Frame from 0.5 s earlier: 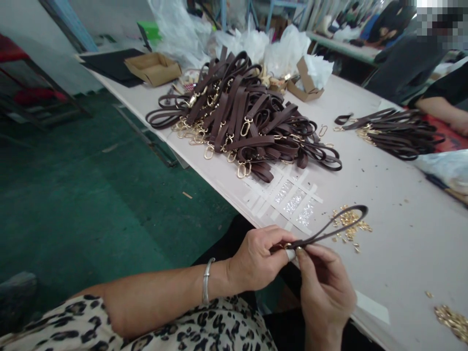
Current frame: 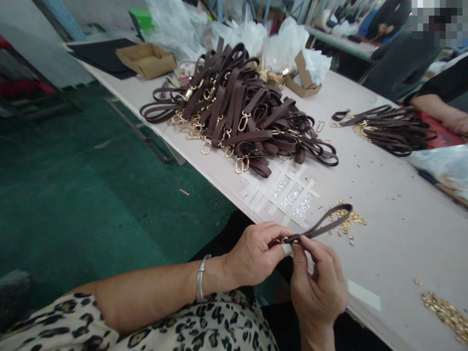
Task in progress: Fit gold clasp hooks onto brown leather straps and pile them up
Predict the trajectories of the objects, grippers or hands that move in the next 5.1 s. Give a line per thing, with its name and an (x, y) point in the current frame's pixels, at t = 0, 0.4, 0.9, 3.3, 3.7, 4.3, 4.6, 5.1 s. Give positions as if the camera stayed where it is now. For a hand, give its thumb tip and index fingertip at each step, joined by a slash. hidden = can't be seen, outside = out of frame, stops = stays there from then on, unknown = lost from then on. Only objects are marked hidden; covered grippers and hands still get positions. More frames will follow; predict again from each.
brown leather loop strap with gold clasp: hidden hidden hidden (201, 111) (239, 152) (312, 210) (319, 219) (310, 217)
left hand: (288, 247)/(298, 243) (289, 250)/(297, 243) (281, 251)/(298, 247) (207, 140)/(203, 138) (236, 185)/(236, 175) (288, 238)/(297, 224) (293, 235)/(299, 231) (292, 231)/(290, 253)
right hand: (299, 247)/(300, 242) (300, 250)/(298, 247) (299, 253)/(300, 249) (319, 228)/(317, 230) unknown

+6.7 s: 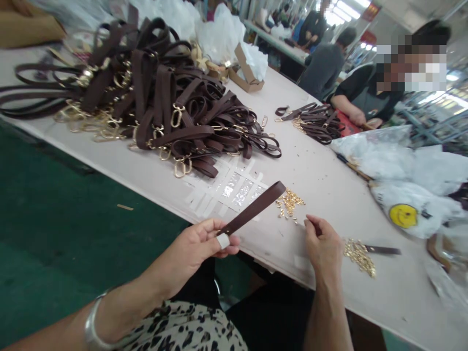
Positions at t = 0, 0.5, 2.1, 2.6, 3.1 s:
brown leather loop strap with gold clasp: (251, 212) (260, 188) hidden hidden (265, 183)
left hand: (234, 236)/(234, 231) (240, 210)/(242, 207) unknown
right hand: (305, 222)/(304, 218) (344, 254)/(337, 241) (333, 247)/(327, 240) (336, 239)/(338, 239) (348, 250)/(338, 245)

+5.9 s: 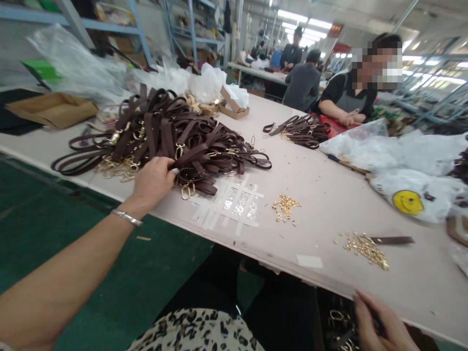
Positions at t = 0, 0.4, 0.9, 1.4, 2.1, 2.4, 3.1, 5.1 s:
brown leather loop strap with gold clasp: (168, 141) (180, 143) (227, 200) (258, 213) (278, 237) (267, 225) (258, 229) hidden
left hand: (177, 171)/(178, 167) (191, 158)/(189, 156) (227, 221)/(236, 212) (250, 234)/(259, 241) (253, 256)/(263, 251) (261, 255)/(260, 250) (256, 260)/(254, 253) (182, 156)/(194, 154)
right hand: (356, 307)/(357, 292) (279, 220)/(278, 220) (280, 226)/(280, 226) (257, 242)/(256, 241) (258, 254)/(264, 254) (317, 243)/(316, 240) (338, 240)/(337, 235) unknown

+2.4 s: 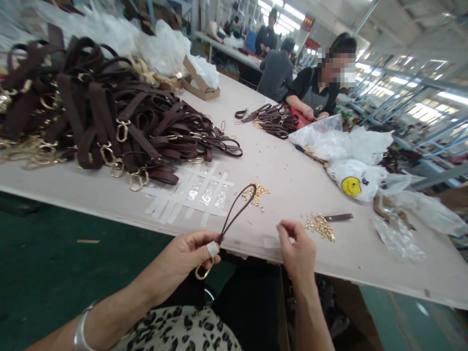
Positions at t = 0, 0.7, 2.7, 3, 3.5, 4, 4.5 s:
brown leather loop strap with gold clasp: (233, 214) (223, 219) hidden hidden hidden hidden hidden
brown leather loop strap with gold clasp: hidden hidden (140, 142) (161, 146) (192, 190) (199, 202) (200, 204)
left hand: (224, 246)/(225, 241) (219, 251)/(218, 245) (122, 137)/(143, 135) (145, 140)/(159, 134) (192, 210)/(203, 183) (207, 223)/(191, 180) (214, 222)/(215, 215)
right hand: (280, 227)/(280, 224) (299, 222)/(298, 217) unknown

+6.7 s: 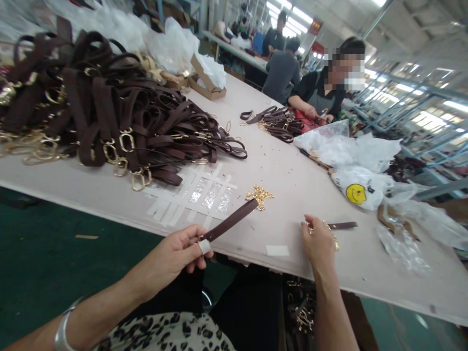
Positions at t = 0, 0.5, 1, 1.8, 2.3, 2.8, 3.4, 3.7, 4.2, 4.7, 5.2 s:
brown leather loop strap with gold clasp: (228, 222) (241, 218) (241, 222) (254, 230) hidden hidden hidden hidden hidden hidden hidden
brown leather loop strap with gold clasp: hidden hidden hidden hidden hidden (167, 175) (164, 173) (190, 227) (226, 244) (229, 248) (225, 242)
left hand: (213, 243)/(210, 245) (219, 240)/(223, 236) (220, 244)/(226, 240) (228, 261)/(242, 252) (142, 160)/(146, 151) (164, 167)/(166, 168) (155, 166)/(166, 168) (200, 209)/(213, 202) (227, 254)/(241, 245) (222, 258)/(241, 241) (223, 248)/(233, 236)
right hand: (304, 224)/(304, 218) (302, 222)/(301, 216) (230, 246)/(232, 240) (240, 251)/(258, 234) unknown

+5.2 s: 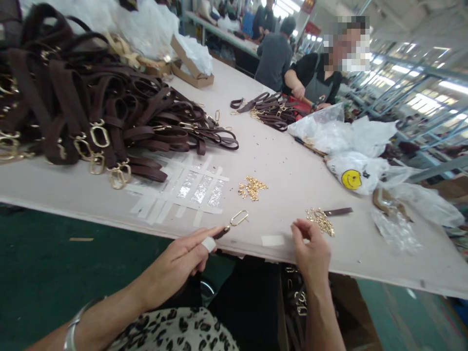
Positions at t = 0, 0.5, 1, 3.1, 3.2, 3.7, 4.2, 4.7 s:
brown leather loop strap with gold clasp: hidden hidden hidden (62, 94) (80, 101) (105, 137) (207, 196) (226, 212)
left hand: (214, 242)/(225, 230) (222, 251)/(224, 237) (220, 249)/(223, 241) (108, 134)/(98, 122) (111, 132)/(103, 125) (134, 181)/(139, 163) (187, 242)/(207, 206) (205, 255)/(222, 227)
right hand: (293, 228)/(295, 223) (308, 221)/(305, 215) (230, 248)/(234, 240) unknown

